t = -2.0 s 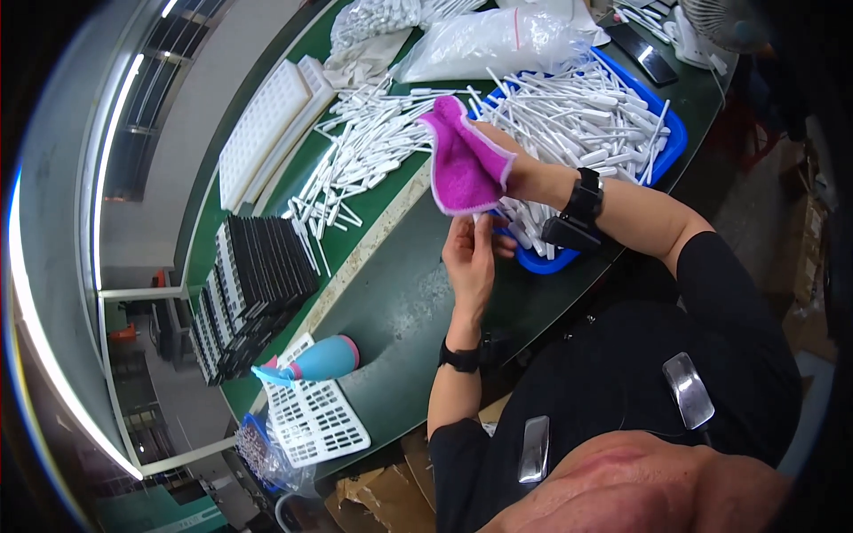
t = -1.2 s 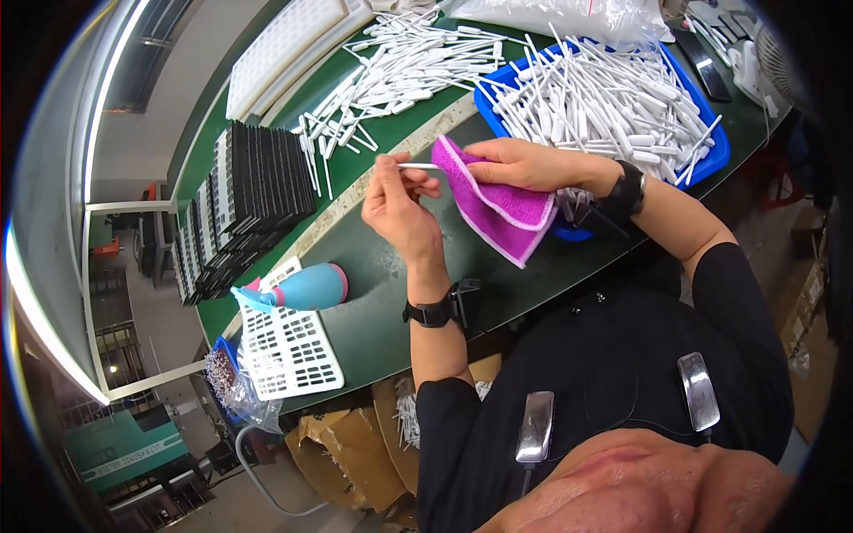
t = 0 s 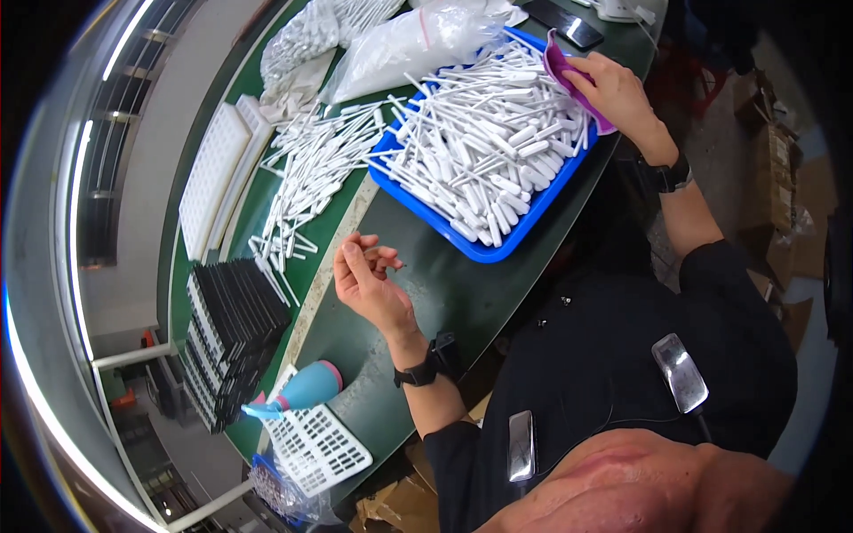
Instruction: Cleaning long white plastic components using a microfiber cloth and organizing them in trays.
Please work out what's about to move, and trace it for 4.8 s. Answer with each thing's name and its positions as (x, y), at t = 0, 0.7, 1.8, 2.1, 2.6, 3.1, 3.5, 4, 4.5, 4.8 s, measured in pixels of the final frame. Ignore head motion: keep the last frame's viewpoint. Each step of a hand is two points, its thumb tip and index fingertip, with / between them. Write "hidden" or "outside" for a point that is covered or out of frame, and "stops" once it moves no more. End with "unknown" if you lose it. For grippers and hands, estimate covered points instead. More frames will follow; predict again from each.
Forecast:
magenta microfiber cloth: (570, 80) (487, 80) (409, 175) (408, 157) (394, 153) (411, 171) (389, 238) (427, 257) (439, 268) (546, 243)
long white plastic component: hidden hidden (364, 199) (358, 208) (341, 210) (434, 222) (396, 230) (351, 240) (362, 261) (499, 233)
left hand: (347, 249)/(358, 238) (333, 194)/(328, 186) (362, 225)/(370, 213) (361, 230)/(368, 219) (350, 232)/(356, 221) (435, 220)/(447, 227) (429, 225)/(434, 228) (339, 249)/(355, 240) (312, 282)/(323, 270) (429, 268)/(438, 257)
right hand: (575, 73)/(574, 59) (493, 37)/(468, 42) (402, 126)/(383, 146) (408, 113)/(385, 131) (405, 110)/(380, 129) (401, 129)/(385, 145) (390, 189)/(374, 193) (384, 234)/(393, 243) (401, 243)/(406, 266) (519, 192)/(500, 216)

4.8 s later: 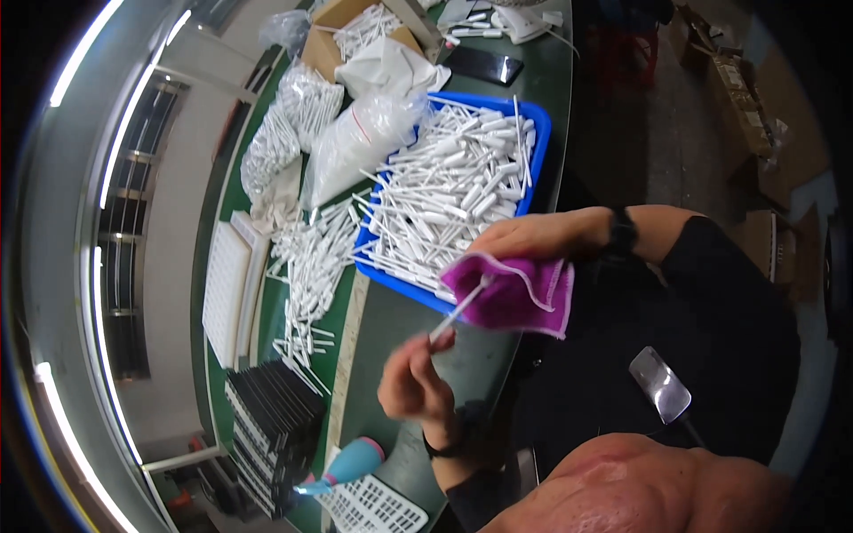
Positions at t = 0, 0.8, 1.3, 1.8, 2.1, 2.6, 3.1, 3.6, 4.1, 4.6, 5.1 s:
magenta microfiber cloth: (514, 293) (630, 161) (623, 173) (617, 176) (628, 161) (599, 167) (598, 166) (613, 180) (514, 201) (401, 194) (391, 212)
long white plastic component: (467, 301) (450, 125) hidden hidden hidden hidden hidden hidden hidden hidden hidden
left hand: (411, 349)/(420, 337) (465, 126)/(456, 116) (491, 149)/(482, 140) (491, 128)/(478, 124) (479, 150)/(461, 132) (436, 232)/(410, 219) (514, 275)/(518, 254) (470, 284)/(469, 266) (383, 300)/(379, 295) (322, 342)/(317, 346) (347, 321)/(353, 309)
right hand: (475, 259)/(468, 284) (652, 134)/(626, 129) (642, 144)/(617, 144) (636, 147)/(613, 148) (643, 161)/(629, 142) (590, 142)/(569, 123) (605, 145)/(584, 120) (609, 147)/(577, 134) (489, 185)/(445, 176) (394, 183)/(371, 176) (367, 180)/(352, 194)

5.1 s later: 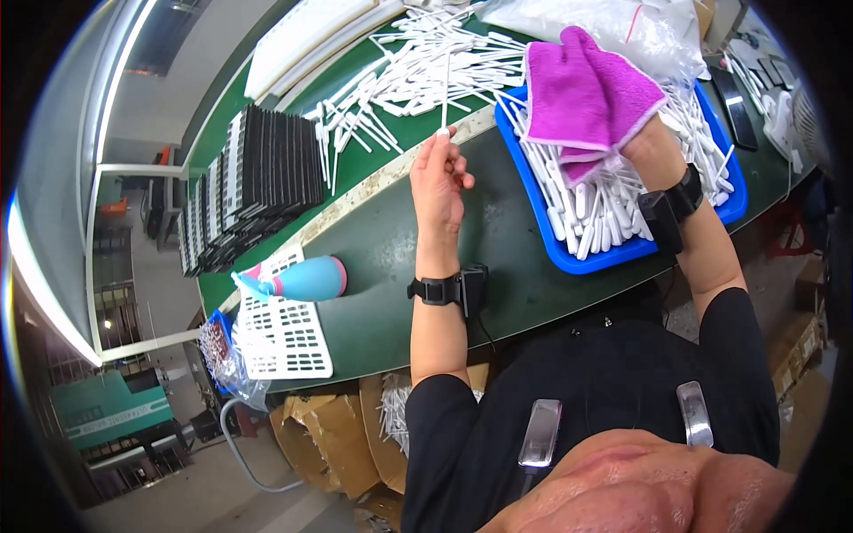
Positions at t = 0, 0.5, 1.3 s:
magenta microfiber cloth: (586, 101) (591, 96) (550, 96)
long white plastic component: (444, 120) (452, 126) (549, 170)
left hand: (443, 140)/(456, 134) (453, 147)/(462, 137) (555, 179)/(558, 193)
right hand: (599, 57)/(569, 49) (598, 57)/(569, 46) (559, 68)/(538, 64)

